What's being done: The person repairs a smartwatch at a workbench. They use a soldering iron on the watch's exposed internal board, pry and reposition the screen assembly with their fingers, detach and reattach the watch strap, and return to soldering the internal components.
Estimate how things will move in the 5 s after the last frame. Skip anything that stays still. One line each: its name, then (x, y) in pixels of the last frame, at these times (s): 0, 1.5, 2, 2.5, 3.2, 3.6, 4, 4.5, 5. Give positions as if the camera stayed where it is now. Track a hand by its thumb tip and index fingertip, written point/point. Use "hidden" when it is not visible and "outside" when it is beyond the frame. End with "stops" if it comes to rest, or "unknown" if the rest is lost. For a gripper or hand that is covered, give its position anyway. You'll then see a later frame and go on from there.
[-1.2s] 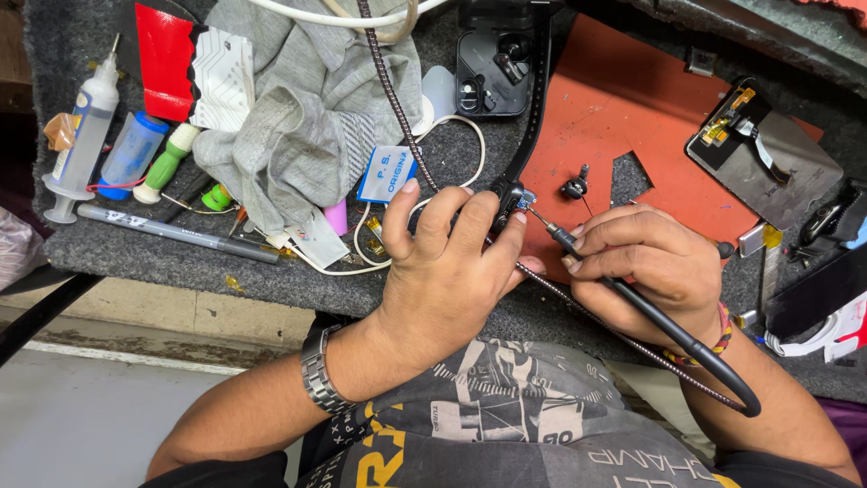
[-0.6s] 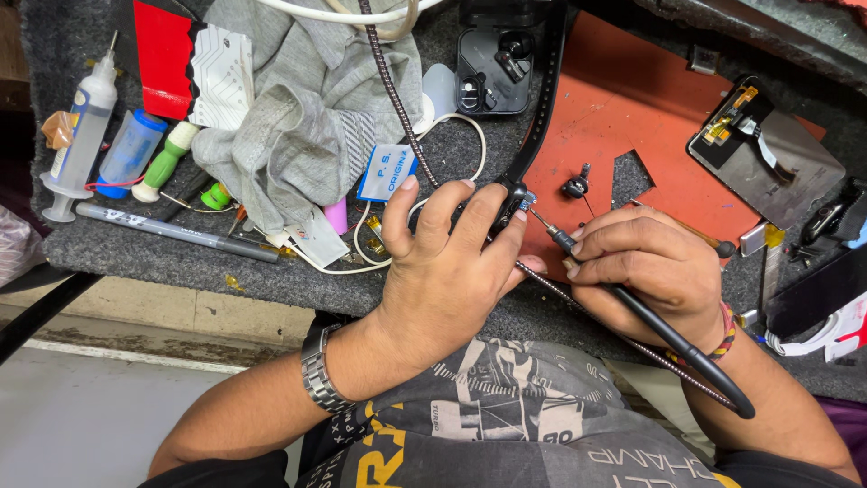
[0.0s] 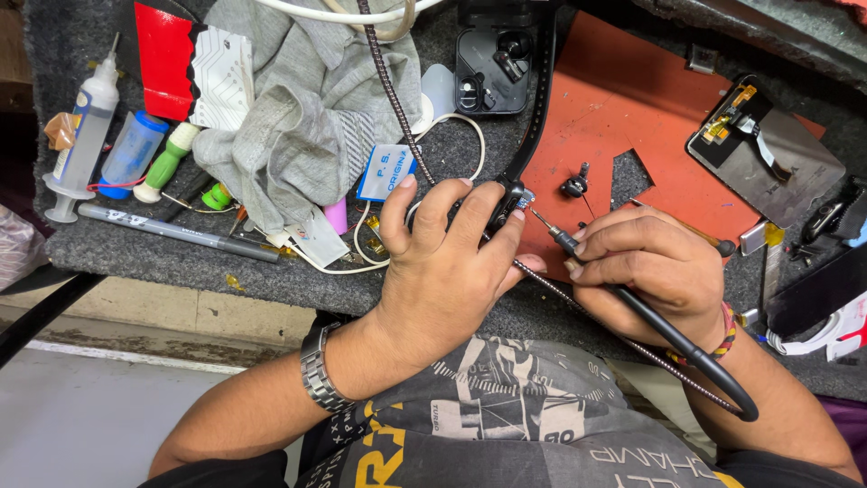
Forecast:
black corded soldering iron: (631, 298) hidden hidden (789, 36) (630, 289) (622, 287) (617, 292) (616, 290) (623, 289)
left hand: (524, 267)/(516, 218) (518, 245)/(519, 210) (522, 246)/(518, 211) stops

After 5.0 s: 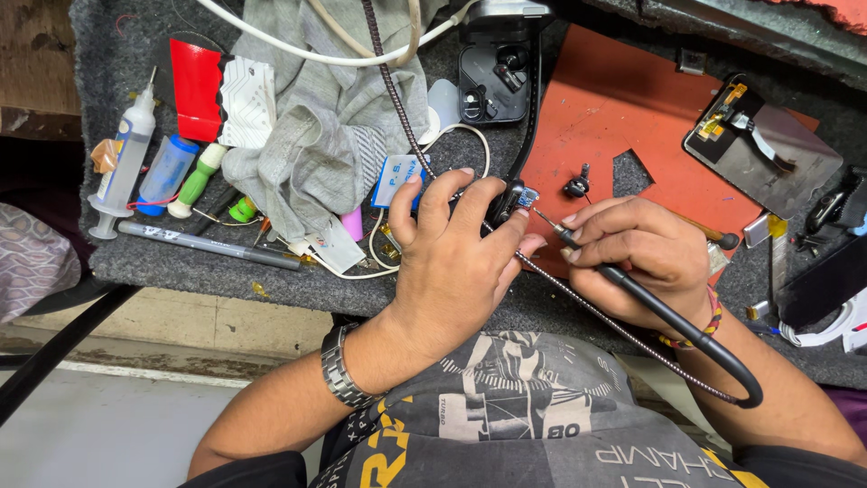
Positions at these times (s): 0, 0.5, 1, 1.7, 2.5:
opened black smartwatch with strap: (512, 199) (512, 200) (513, 200) (510, 195) (503, 184)
left hand: (533, 247)/(524, 217) (533, 247)/(524, 218) (533, 247)/(524, 218) (531, 250)/(520, 229) (571, 345)/(646, 362)
right hand: (570, 259)/(579, 253) (567, 257)/(575, 252) (568, 258)/(576, 254) (577, 254)/(590, 250) (595, 231)/(616, 230)

